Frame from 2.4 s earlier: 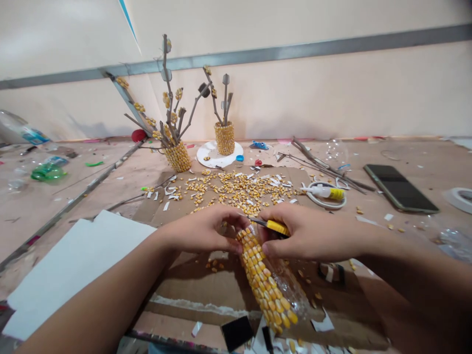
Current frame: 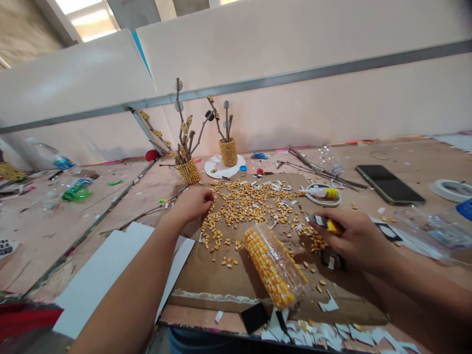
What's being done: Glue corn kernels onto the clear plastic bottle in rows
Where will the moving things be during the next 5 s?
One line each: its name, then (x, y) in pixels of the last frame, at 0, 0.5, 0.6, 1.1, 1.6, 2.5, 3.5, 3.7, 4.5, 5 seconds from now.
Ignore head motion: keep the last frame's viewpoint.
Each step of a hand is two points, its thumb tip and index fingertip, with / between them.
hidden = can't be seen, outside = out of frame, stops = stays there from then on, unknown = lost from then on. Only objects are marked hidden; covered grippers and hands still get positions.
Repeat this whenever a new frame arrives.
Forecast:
yellow and black utility knife: (329, 224) (326, 228) (325, 225) (312, 229) (295, 245) (340, 286) (302, 262) (302, 256) (328, 257) (288, 240)
yellow corn kernel: hidden hidden hidden (261, 222) (272, 239) (289, 253) (284, 256) (281, 250) (286, 246) hidden
left hand: (208, 205)/(212, 206) (221, 191)/(220, 194) (232, 193)/(231, 198) (263, 224)/(257, 220) (276, 237)/(271, 239) (289, 255)/(290, 252) (295, 257)/(282, 263) (289, 251)/(277, 256) (290, 251)/(284, 251) (253, 251)/(258, 229)
right hand: (314, 226)/(311, 225) (315, 232)/(309, 228) (314, 229)/(309, 226) (301, 238)/(302, 233) (286, 255)/(295, 251) (296, 260)/(297, 262) (294, 283)/(304, 265) (291, 282)/(301, 259) (295, 254)/(295, 257) (287, 251)/(284, 256)

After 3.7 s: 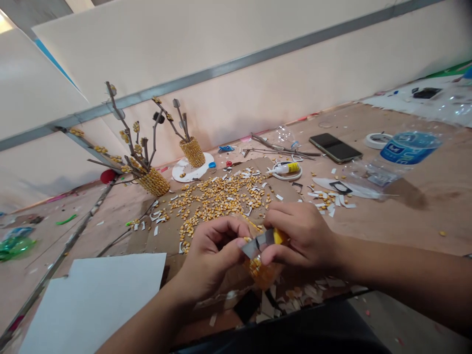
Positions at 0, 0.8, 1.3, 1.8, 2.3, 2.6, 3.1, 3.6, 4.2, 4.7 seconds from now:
clear plastic bottle partly covered with corn kernels: (262, 265) (262, 265) (254, 255) (256, 252) (256, 253) (257, 254) (258, 253) (258, 253) (253, 258) (253, 258)
yellow and black utility knife: (270, 238) (289, 232) (259, 226) (262, 214) (260, 213) (258, 213) (258, 213) (260, 207) stops
left hand: (252, 239)/(246, 247) (257, 237)/(254, 239) (232, 248)/(234, 224) (235, 242)/(240, 227) (235, 242)/(241, 227) (235, 241)/(242, 228) (236, 241)/(247, 227) (237, 240)/(244, 219) (210, 211)/(213, 209) (202, 219)/(207, 222)
right hand: (259, 269)/(273, 241) (262, 239)/(262, 242) (260, 237)/(258, 243) (248, 237)/(251, 239) (248, 239)/(253, 238) (247, 239)/(250, 235) (245, 239)/(252, 233) (242, 225)/(252, 226) (247, 219)/(258, 221) (244, 215)/(264, 219)

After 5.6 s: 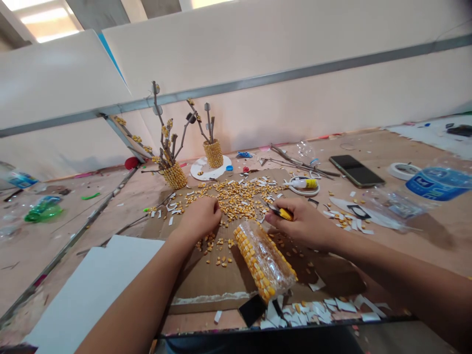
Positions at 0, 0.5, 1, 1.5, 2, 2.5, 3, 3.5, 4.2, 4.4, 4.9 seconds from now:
yellow and black utility knife: (282, 212) (281, 212) (283, 212) (284, 212) (292, 239) (284, 236) (280, 240) (302, 189) (305, 252) (285, 232) (284, 226)
yellow corn kernel: hidden hidden hidden hidden (264, 229) (261, 230) (264, 236) (266, 245) hidden hidden hidden
left hand: (216, 210)/(217, 215) (221, 211)/(221, 213) (218, 212)/(223, 216) (235, 205)/(235, 205) (269, 229)/(263, 231) (266, 231)/(259, 232) (276, 237)/(262, 240) (278, 246)/(264, 252) (267, 232)/(258, 231) (241, 253)/(244, 221) (249, 246)/(248, 230)
right hand: (264, 215)/(281, 224) (266, 215)/(283, 223) (266, 215)/(286, 223) (267, 214)/(287, 222) (273, 239)/(271, 238) (276, 260)/(283, 242) (272, 260)/(282, 243) (294, 197)/(304, 213) (276, 240)/(275, 241) (270, 240)/(276, 242) (270, 244)/(278, 246)

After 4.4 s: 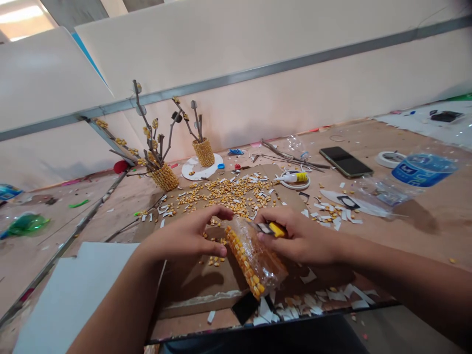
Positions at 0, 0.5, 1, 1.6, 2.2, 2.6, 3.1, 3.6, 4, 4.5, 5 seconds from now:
yellow and black utility knife: (274, 229) (273, 223) (272, 221) (272, 223) (283, 190) (278, 188) (240, 179) (238, 189) (234, 184) (227, 180) (224, 195)
left hand: (231, 253)/(234, 220) (239, 246)/(238, 229) (241, 246)/(241, 231) (241, 244)/(243, 232) (234, 245)/(239, 217) (224, 228)/(230, 212) (202, 194)/(204, 196) (208, 200)/(211, 200) (217, 199)/(218, 200) (217, 192)/(217, 197) (210, 191)/(212, 198)
right hand: (259, 239)/(264, 240) (259, 242)/(268, 244) (260, 243)/(267, 240) (259, 244)/(266, 241) (265, 200)/(273, 204) (267, 196)/(275, 200) (241, 186)/(242, 188) (245, 193)/(242, 196) (226, 190)/(231, 195) (217, 189)/(230, 190) (214, 204)/(234, 197)

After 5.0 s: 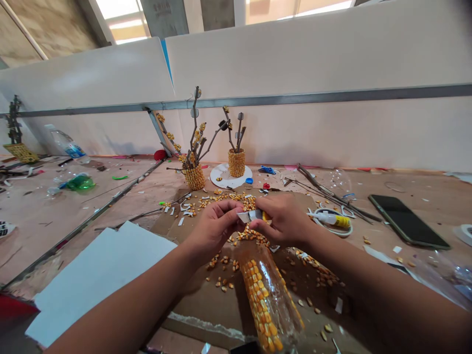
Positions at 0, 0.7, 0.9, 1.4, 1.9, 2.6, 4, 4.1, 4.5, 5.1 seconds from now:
clear plastic bottle partly covered with corn kernels: (269, 300) (269, 300) (269, 300) (269, 300) (269, 300) (272, 294) (267, 282) (267, 282) (266, 281) (263, 279)
yellow and black utility knife: (257, 215) (257, 215) (257, 214) (258, 217) (275, 211) (288, 237) (273, 249) (272, 249) (275, 242) (292, 216)
left hand: (247, 209)/(243, 215) (248, 209)/(244, 214) (247, 209)/(244, 215) (246, 216)/(240, 218) (247, 215)/(243, 218) (244, 278)/(253, 246) (254, 271)/(253, 254) (254, 270)/(254, 253) (252, 268)/(251, 254) (237, 267)/(248, 244)
right hand: (246, 223)/(264, 220) (244, 223)/(262, 220) (243, 223)/(262, 220) (246, 224)/(266, 223) (249, 217)/(259, 221) (267, 253)/(282, 259) (271, 278)/(278, 267) (272, 276)/(277, 266) (268, 266)/(273, 259) (303, 228)/(300, 231)

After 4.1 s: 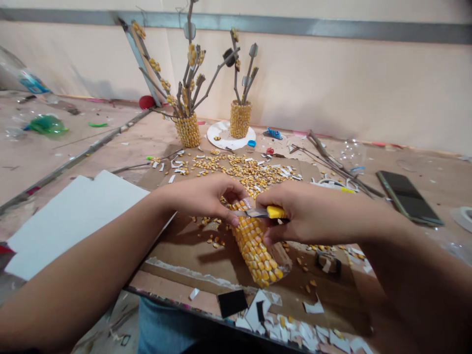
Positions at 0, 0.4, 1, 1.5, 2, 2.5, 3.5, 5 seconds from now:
yellow and black utility knife: (269, 212) (275, 206) (293, 182) (281, 192) (294, 168) (290, 159) (272, 167) (273, 172)
left hand: (246, 232)/(248, 216) (244, 230)/(244, 216) (228, 228)/(242, 207) (224, 220)/(240, 200) (245, 185)/(241, 182) (258, 181)/(256, 180) (236, 173)/(235, 179) (213, 188)/(215, 190)
right hand: (265, 239)/(273, 230) (263, 229)/(270, 222) (302, 196)/(297, 198) (290, 205)/(291, 206) (278, 194)/(279, 193) (250, 188)/(259, 191) (265, 178)/(267, 180) (262, 178)/(268, 179)

